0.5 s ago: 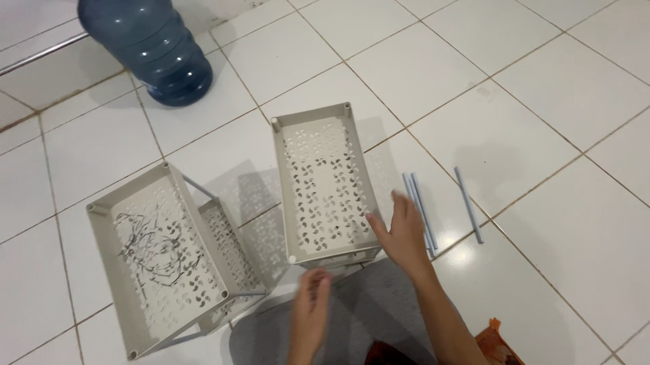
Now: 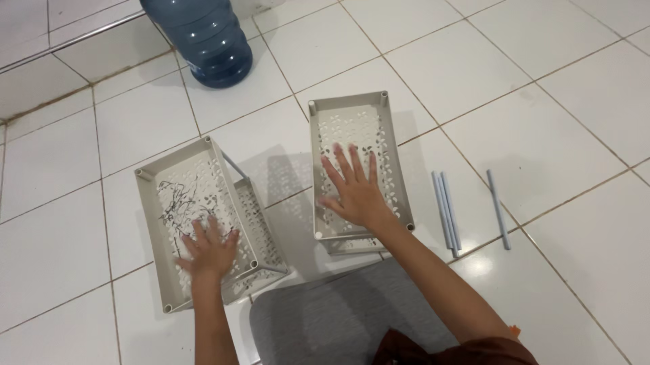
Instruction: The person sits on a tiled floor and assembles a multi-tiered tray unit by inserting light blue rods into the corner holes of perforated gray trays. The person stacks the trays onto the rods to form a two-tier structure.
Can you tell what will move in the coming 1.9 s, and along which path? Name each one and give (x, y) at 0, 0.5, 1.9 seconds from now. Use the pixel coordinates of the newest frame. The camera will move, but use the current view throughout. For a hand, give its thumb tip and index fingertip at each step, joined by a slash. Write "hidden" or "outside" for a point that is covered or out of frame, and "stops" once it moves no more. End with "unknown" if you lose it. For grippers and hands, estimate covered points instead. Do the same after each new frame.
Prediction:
gray two-tier tray unit with black scribbles: (195, 223) (238, 210) (273, 223)
plain gray perforated two-tier tray unit: (357, 169) (347, 171) (352, 188)
left hand: (233, 230)/(206, 216) (282, 224)/(261, 206) (326, 241)/(303, 223)
right hand: (320, 199)/(326, 157) (344, 238)/(332, 184) (341, 248)/(343, 215)

